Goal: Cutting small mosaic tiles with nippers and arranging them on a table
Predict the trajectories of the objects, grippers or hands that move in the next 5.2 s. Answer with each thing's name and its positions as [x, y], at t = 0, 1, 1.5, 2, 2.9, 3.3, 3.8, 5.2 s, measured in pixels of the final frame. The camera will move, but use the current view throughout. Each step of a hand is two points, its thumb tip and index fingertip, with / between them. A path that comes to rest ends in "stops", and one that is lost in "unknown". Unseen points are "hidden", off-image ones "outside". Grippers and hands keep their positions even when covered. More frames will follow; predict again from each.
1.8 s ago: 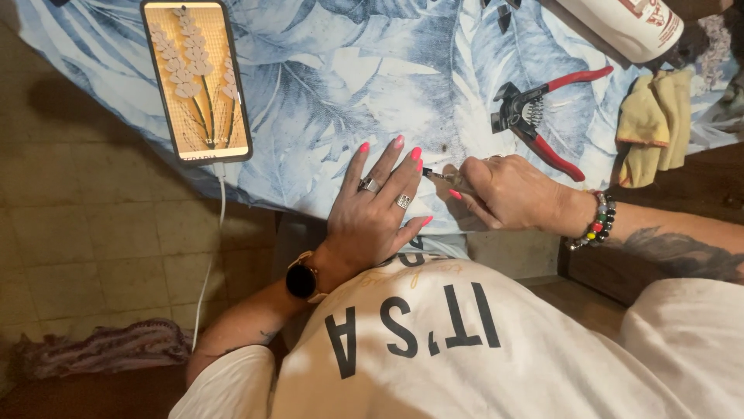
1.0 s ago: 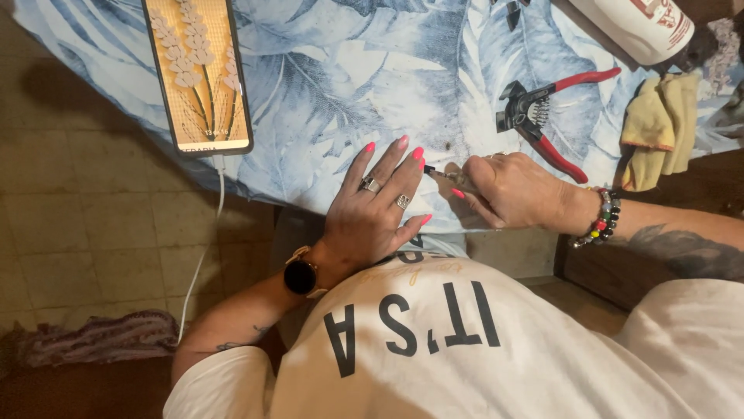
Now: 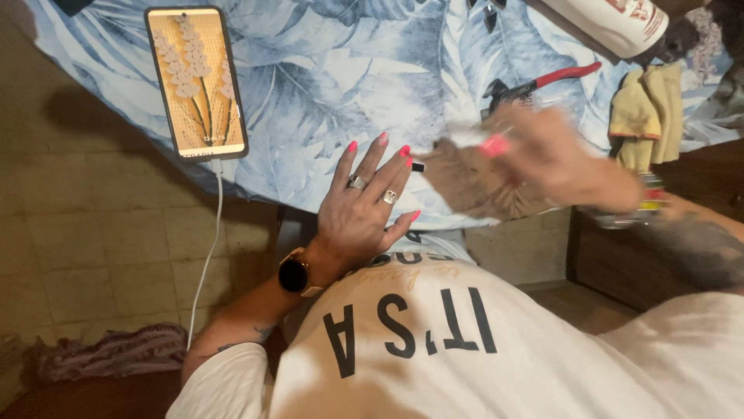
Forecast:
translucent-handled glass cutter: [474, 136] [450, 176] [448, 176] [446, 175] [444, 171] [582, 114] [493, 149] [506, 153]
left hand: [418, 208]/[411, 163] [418, 203]/[412, 158] [416, 202]/[412, 158] [414, 201]/[409, 159] [418, 210]/[415, 165] [414, 179]/[410, 150] [394, 154]/[384, 137] [422, 155]/[410, 156]
right hand: [502, 160]/[488, 146] [456, 192]/[461, 172] [452, 189]/[458, 176] [452, 193]/[459, 175] [449, 191]/[457, 171] [587, 104]/[571, 98] [509, 159]/[528, 135] [523, 166]/[541, 146]

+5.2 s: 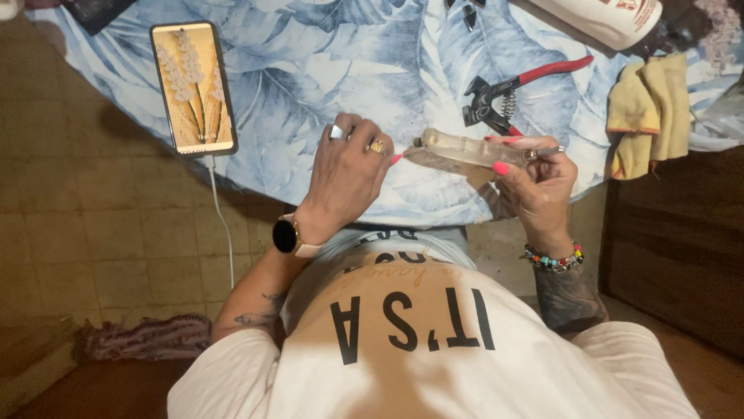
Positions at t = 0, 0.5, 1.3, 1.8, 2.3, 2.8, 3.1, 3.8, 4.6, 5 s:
translucent-handled glass cutter: [474, 150] [448, 156] outside outside stops
black-handled flat-jaw pliers: hidden hidden hidden hidden outside [479, 101] [482, 85] [435, 139] [447, 148] [447, 150]
small black rectangular tile: [393, 164] [393, 164] [392, 160] [388, 155] [369, 127] [380, 129] [375, 126] [376, 127] [390, 137] hidden
left hand: [392, 154]/[380, 154] [358, 141]/[355, 142] [396, 169]/[383, 153] [390, 156]/[384, 154] [369, 130]/[373, 123] [376, 133]/[376, 122] [359, 131]/[366, 118] [361, 128]/[369, 117] [382, 131]/[377, 144] [382, 131]/[381, 151]
right hand: [492, 163]/[511, 144] [467, 171]/[486, 152] [488, 13]/outside outside outside [506, 134]/[492, 139] [469, 133]/[475, 136] [453, 162]/[469, 163] [477, 168]/[491, 167] [472, 172]/[479, 167]

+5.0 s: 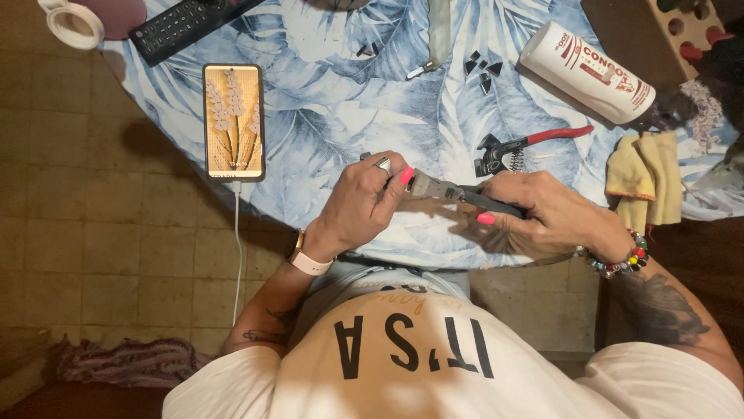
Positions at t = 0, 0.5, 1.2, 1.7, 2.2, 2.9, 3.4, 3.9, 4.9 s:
black-handled flat-jaw pliers: [460, 194] [457, 195] [454, 193] [421, 199] [424, 222] [437, 230] [462, 219] [468, 199] [464, 201]
left hand: [405, 172]/[401, 190] [403, 174]/[398, 190] [395, 176]/[396, 192] [468, 200]/[457, 243] [484, 244]/[461, 263] [493, 259]/[469, 276] [404, 193]/[433, 166] [419, 162]/[412, 185] [409, 167]/[403, 190]
right hand: [483, 217]/[489, 213] [482, 217]/[492, 215] [480, 217]/[480, 203] [432, 263]/[444, 269] [449, 304]/[436, 276] [438, 293]/[431, 283] [478, 257]/[479, 261] [488, 225]/[485, 186] [482, 228]/[495, 233]

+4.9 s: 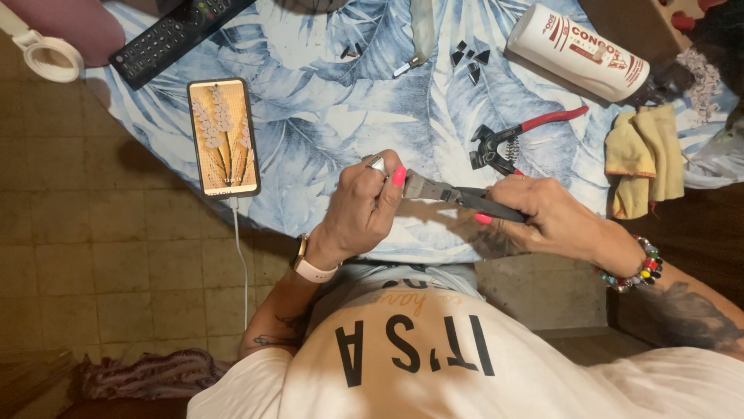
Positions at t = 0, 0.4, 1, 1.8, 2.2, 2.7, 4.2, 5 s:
black-handled flat-jaw pliers: [458, 197] [458, 194] [424, 219] [446, 222] [454, 206] [474, 221] [492, 195] [489, 182]
small black rectangular tile: hidden hidden hidden hidden hidden [406, 139] [435, 178] [433, 158]
left hand: [398, 170]/[395, 193] [400, 177]/[401, 195] [495, 240]/[483, 272] [477, 237]/[484, 196] [422, 169]/[442, 151] [397, 131]/[422, 132] [433, 167]/[426, 149] [422, 158]/[423, 182]
right hand: [479, 223]/[492, 226] [476, 219]/[478, 187] [444, 284]/[431, 268] [453, 272]/[452, 272] [469, 241]/[464, 217] [492, 242]/[498, 262] [532, 219]/[529, 224] [518, 204]/[525, 218]

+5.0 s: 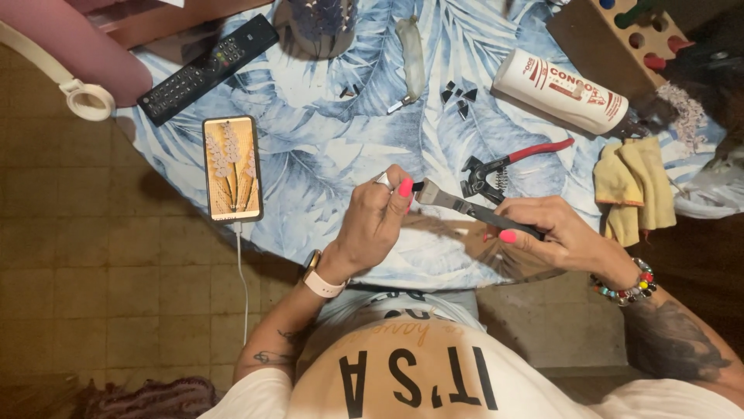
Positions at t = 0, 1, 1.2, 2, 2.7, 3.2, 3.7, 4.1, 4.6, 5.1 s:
black-handled flat-jaw pliers: [471, 208] [466, 214] [464, 213] [460, 214] [420, 256] [430, 258] [437, 243] [434, 245] [443, 244] [455, 208]
left hand: [406, 186]/[409, 208] [407, 197]/[397, 215] [406, 197]/[392, 218] [403, 198]/[386, 219] [460, 285]/[462, 265] [498, 295]/[462, 317] [492, 280]/[491, 279] [492, 269]/[461, 299] [444, 267]/[457, 227] [406, 186]/[425, 164]
right hand: [497, 230]/[507, 243] [503, 235]/[493, 237] [502, 235]/[491, 238] [497, 236]/[497, 235] [456, 287]/[446, 275] [455, 342]/[436, 320] [445, 311]/[439, 308] [440, 304]/[426, 299] [456, 285]/[465, 294] [484, 227]/[477, 179]

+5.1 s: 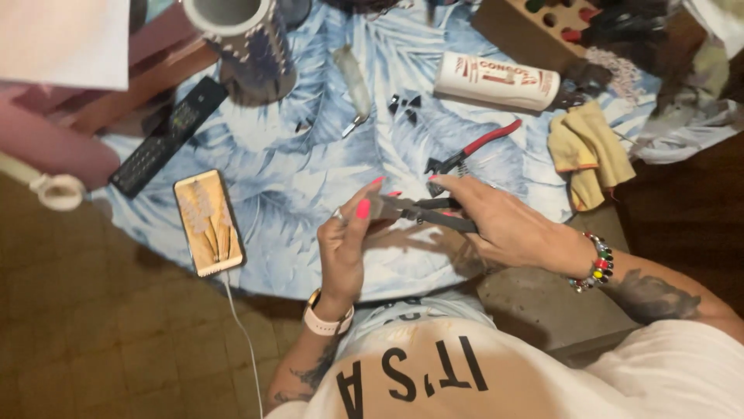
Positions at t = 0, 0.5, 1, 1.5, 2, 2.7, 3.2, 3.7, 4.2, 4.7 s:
black-handled flat-jaw pliers: [416, 212] [395, 186] [399, 25] [391, 29] stops
red-handled tile nippers: [462, 158] [462, 158] [462, 158] [462, 158] [468, 160] [430, 171] [416, 88] [409, 127] [414, 129] [408, 133]
small black rectangular tile: hidden hidden [326, 178] hidden hidden hidden hidden [376, 155] [364, 154] [350, 152]
left hand: [363, 203]/[378, 179] [334, 184]/[341, 164] [314, 179]/[329, 171] [335, 180]/[345, 178] [377, 228]/[374, 220] [344, 194]/[341, 183] [356, 156]/[352, 142] [369, 160]/[368, 130] [381, 155]/[383, 171] [344, 152]/[348, 178]
right hand: [447, 223]/[431, 180] [431, 205]/[443, 194] [422, 46]/[428, 44] [431, 65]/[437, 58] [478, 190]/[493, 193] [436, 203]/[435, 188] [385, 163]/[387, 129] [378, 166]/[380, 149] [388, 163]/[383, 151] [435, 153]/[419, 131]

